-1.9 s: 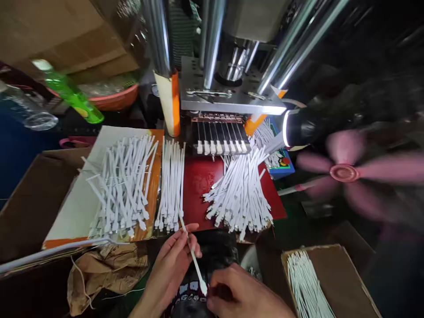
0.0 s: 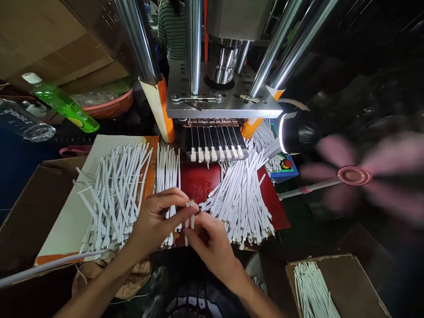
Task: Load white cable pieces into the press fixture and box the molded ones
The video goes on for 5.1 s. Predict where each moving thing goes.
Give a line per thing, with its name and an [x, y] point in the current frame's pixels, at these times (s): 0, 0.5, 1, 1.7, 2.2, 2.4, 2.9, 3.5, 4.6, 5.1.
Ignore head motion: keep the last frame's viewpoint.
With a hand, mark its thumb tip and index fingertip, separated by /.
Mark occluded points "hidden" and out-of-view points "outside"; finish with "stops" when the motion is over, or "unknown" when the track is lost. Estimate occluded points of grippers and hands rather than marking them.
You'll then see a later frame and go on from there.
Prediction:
short white flat cable: [187, 224] [205, 150] [195, 140] [195, 142] [195, 143] [193, 135] stops
short white flat cable: [193, 221] [210, 149] [198, 140] [200, 141] [201, 141] [199, 135] stops
short white flat cable: hidden hidden hidden hidden hidden hidden [188, 256] [222, 280] [199, 234] [198, 196]
short white flat cable: hidden hidden hidden hidden hidden hidden hidden [224, 267] [212, 221] [204, 194]
left hand: [195, 205]/[192, 212] [195, 133]/[193, 135] [191, 160]/[198, 152] [202, 146]/[199, 131] [195, 132]/[195, 128] [178, 194]/[181, 183] [180, 242]/[190, 233] [226, 254]/[234, 268] [209, 217]/[206, 223] [196, 150]/[193, 153]
right hand: [186, 231]/[185, 239] [200, 146]/[210, 154] [195, 129]/[202, 136] [207, 136]/[201, 132] [206, 124]/[203, 122] [191, 201]/[188, 202] [214, 304]/[210, 299] outside [206, 225]/[199, 232] [201, 224]/[206, 233]

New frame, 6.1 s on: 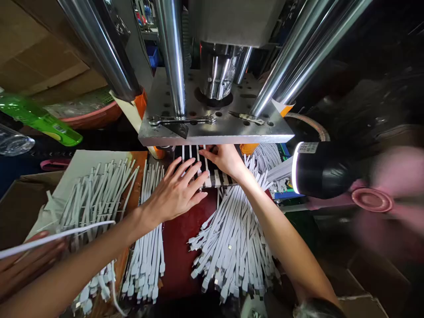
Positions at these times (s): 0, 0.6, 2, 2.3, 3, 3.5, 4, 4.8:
short white flat cable: hidden hidden outside outside outside outside [222, 170] [216, 153]
short white flat cable: hidden hidden outside outside outside [194, 304] [230, 169] [223, 155]
left hand: [204, 191]/[208, 174] [203, 148]/[201, 146] [208, 299]/[216, 298] outside [202, 303]/[214, 305] [196, 276]/[196, 284] [210, 152]/[209, 153] [222, 189]/[224, 172]
right hand: [201, 149]/[205, 150] [207, 140]/[205, 137] outside outside [210, 307]/[196, 303] [184, 293]/[182, 304] [230, 195]/[238, 204] [224, 154]/[220, 151]

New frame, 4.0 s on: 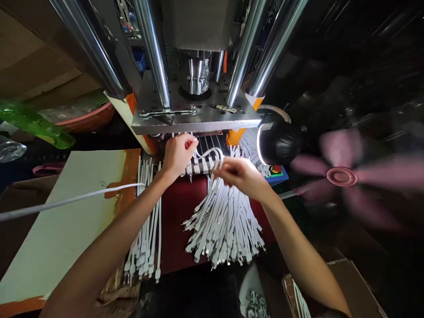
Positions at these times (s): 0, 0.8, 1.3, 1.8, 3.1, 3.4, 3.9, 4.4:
short white flat cable: [207, 154] [203, 143] [201, 144] stops
short white flat cable: [213, 152] [210, 143] [208, 144] stops
short white flat cable: hidden hidden hidden hidden [181, 259] [191, 267] [199, 258] [195, 255]
short white flat cable: hidden hidden hidden hidden [189, 269] [206, 263] [207, 259] [201, 262]
left hand: [198, 142]/[197, 143] [211, 173]/[212, 160] [208, 146]/[205, 140] [191, 165]/[194, 152] [185, 287]/outside [199, 315]/outside [207, 310]/[218, 310] [204, 262]/[217, 265]
right hand: [213, 172]/[222, 180] [210, 144]/[207, 142] [210, 136]/[205, 135] unknown

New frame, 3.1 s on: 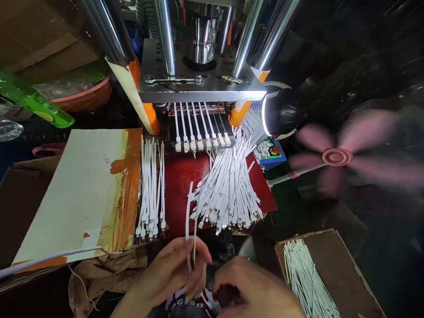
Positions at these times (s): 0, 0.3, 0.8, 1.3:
short white flat cable: [187, 225] [196, 232] [203, 226] [200, 222]
short white flat cable: [195, 231] [210, 228] [211, 225] [206, 225]
left hand: [196, 236]/[209, 261] [208, 260]/[213, 278] [214, 258]/[223, 260] [212, 217]/[224, 218]
right hand: outside/[207, 297] [208, 230]/[198, 235] [213, 226]/[211, 235] [212, 231]/[203, 233]

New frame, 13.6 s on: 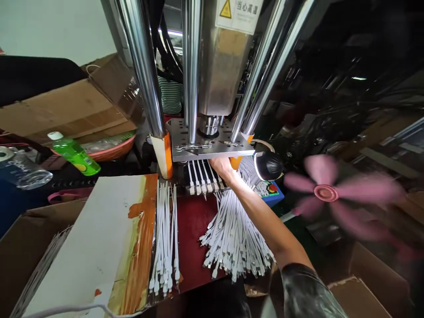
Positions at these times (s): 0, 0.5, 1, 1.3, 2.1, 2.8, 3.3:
bunch of molded white cables: hidden [214, 202] [219, 279] [227, 300] [133, 238] [119, 235] [119, 235]
small white plastic runner scrap: hidden hidden [230, 255] [309, 264] hidden hidden hidden
short white flat cable: hidden hidden hidden hidden hidden [176, 232] [202, 258]

